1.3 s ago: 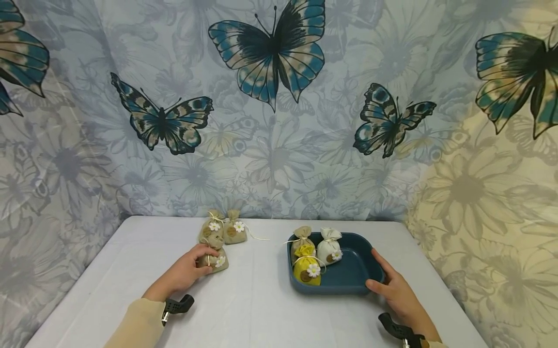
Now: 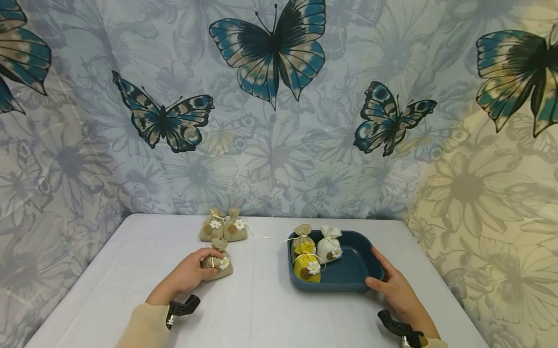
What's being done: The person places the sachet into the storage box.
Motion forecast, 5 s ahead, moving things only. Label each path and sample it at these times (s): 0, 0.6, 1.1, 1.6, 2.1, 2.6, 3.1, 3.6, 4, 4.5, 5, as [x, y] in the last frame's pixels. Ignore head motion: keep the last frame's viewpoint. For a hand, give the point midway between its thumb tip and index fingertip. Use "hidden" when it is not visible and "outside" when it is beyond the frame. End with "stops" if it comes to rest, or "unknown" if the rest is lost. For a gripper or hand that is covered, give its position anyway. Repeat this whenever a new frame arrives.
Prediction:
beige sachet with white flower: [218, 265] [229, 264] [251, 259] [277, 252] [304, 253] [323, 253] [334, 255] [334, 258] [334, 259] [334, 264] [334, 265]
left hand: [226, 266] [239, 261] [261, 255] [287, 250] [313, 250] [334, 253] [347, 255] [347, 259] [347, 260] [345, 265] [344, 266]

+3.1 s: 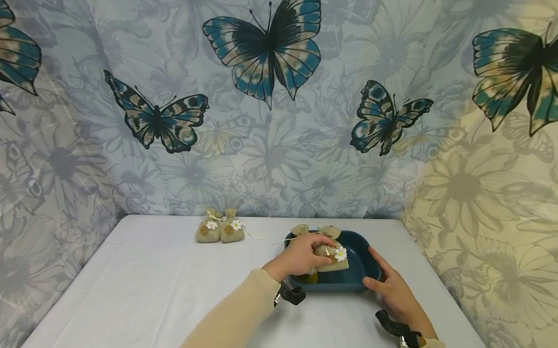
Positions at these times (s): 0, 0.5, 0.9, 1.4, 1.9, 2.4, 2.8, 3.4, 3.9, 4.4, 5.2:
left hand: [344, 256] [344, 259] [344, 261] [342, 266] [341, 266] [327, 249] [309, 243] [268, 233] [223, 220] [208, 223] [213, 225]

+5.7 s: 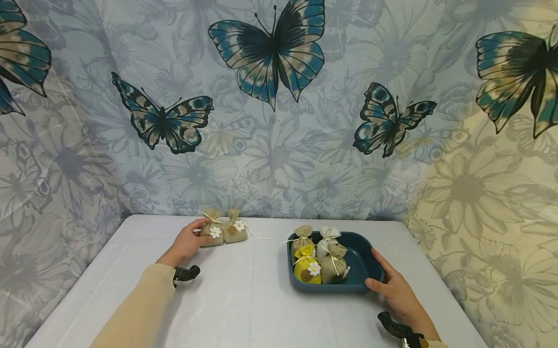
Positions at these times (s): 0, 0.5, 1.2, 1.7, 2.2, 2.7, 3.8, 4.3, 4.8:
beige sachet with white flower: [211, 232] [211, 234] [211, 238] [213, 242] [220, 248] [233, 242] [303, 232] [329, 236] [340, 238]
left hand: [219, 231] [220, 235] [221, 242] [221, 245] [228, 249] [243, 243] [314, 231] [339, 235] [352, 237]

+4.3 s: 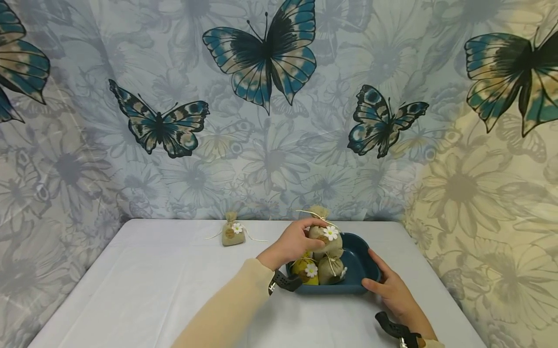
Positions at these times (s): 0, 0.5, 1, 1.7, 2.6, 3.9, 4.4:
beige sachet with white flower: [324, 237] [336, 239] [345, 239] [350, 244] [349, 250] stops
left hand: [334, 236] [347, 238] [357, 238] [362, 246] [356, 246] [318, 232] [278, 227]

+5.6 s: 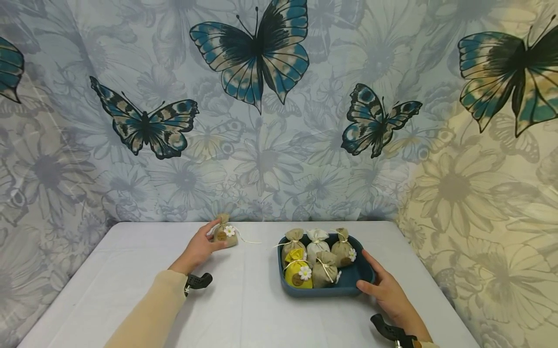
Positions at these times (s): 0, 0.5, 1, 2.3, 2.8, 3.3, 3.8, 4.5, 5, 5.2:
beige sachet with white flower: [225, 234] [226, 236] [227, 238] [229, 242] [228, 245] [234, 238] [262, 229] [310, 226] [346, 241] [351, 246]
left hand: [230, 231] [232, 234] [235, 238] [237, 243] [235, 243] [240, 235] [270, 227] [319, 225] [354, 239] [360, 244]

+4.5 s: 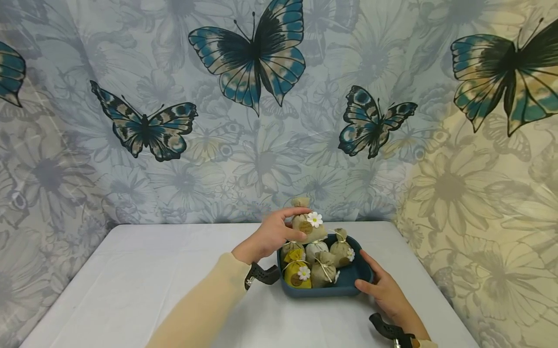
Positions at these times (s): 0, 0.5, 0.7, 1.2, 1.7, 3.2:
beige sachet with white flower: [308, 225] [343, 240] [349, 245] [353, 256] [353, 261] [348, 268]
left hand: [317, 225] [352, 239] [358, 243] [363, 255] [362, 262] [351, 250]

